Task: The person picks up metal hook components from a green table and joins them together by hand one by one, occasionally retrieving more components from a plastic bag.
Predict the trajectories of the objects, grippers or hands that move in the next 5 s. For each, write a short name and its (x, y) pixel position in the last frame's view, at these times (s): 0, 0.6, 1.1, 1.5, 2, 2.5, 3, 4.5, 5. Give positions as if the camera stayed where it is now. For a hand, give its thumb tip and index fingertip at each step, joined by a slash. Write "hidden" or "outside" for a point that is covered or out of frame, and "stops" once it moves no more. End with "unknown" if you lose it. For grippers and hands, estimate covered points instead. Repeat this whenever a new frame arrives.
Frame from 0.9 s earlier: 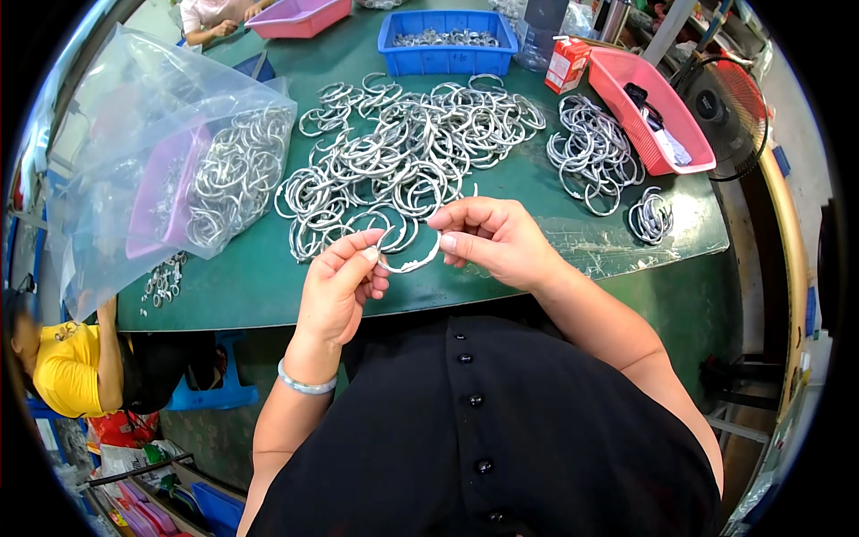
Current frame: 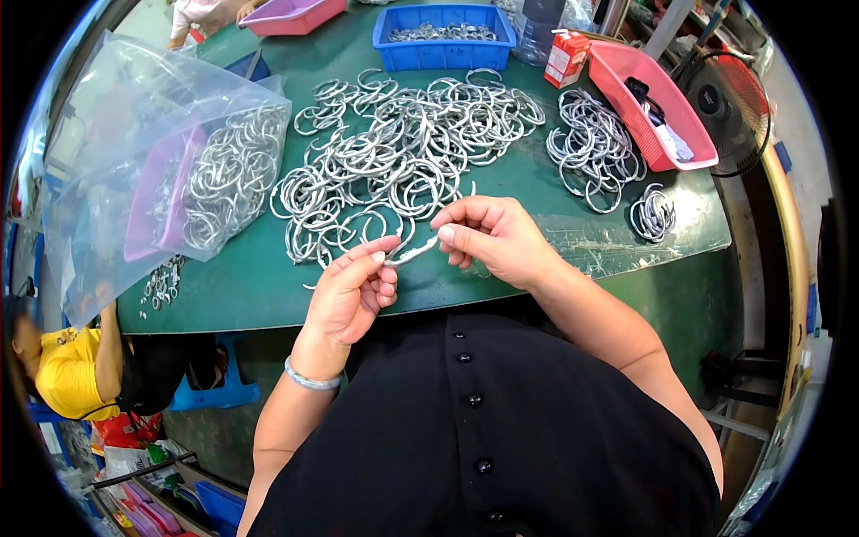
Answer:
silver C-shaped metal hook: (411, 251) (412, 252) (416, 253) (417, 252) (422, 251) (543, 148) hidden hidden hidden
silver C-shaped metal hook: hidden hidden hidden hidden hidden hidden hidden (466, 178) (480, 204)
right hand: (446, 230)/(435, 228) (441, 245)/(438, 228) (444, 247)/(444, 231) (446, 247)/(445, 230) (456, 247)/(447, 232) (567, 160)/(565, 149) (493, 192)/(490, 170) (473, 169)/(463, 167) (482, 184)/(473, 185)

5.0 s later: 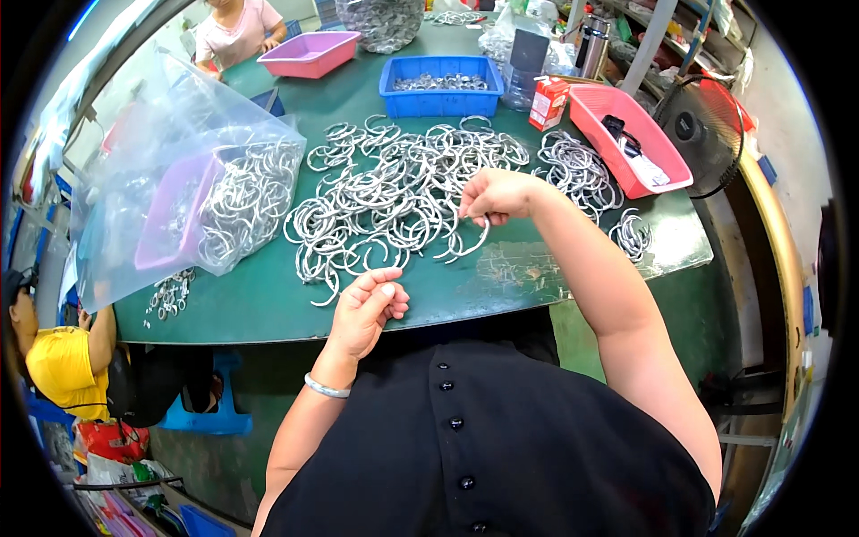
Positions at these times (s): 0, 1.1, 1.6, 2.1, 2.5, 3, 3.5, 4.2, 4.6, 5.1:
silver C-shaped metal hook: (471, 235) (440, 277) (427, 272) (424, 272) (426, 274) (425, 271) (427, 278) (510, 180) hidden hidden
left hand: (390, 285)/(400, 272) (404, 279)/(419, 276) (391, 270)/(405, 272) (386, 266)/(401, 272) (388, 269)/(402, 269) (401, 281)/(406, 263) (404, 283)/(409, 265) (389, 283)/(399, 275) stops
right hand: (473, 217)/(465, 218) (467, 253)/(455, 249) (458, 249)/(442, 244) (453, 252)/(440, 247) (456, 253)/(443, 246) (462, 258)/(446, 240) (463, 277)/(450, 260) (516, 191)/(518, 180) (463, 207)/(466, 210) (477, 194)/(480, 199)

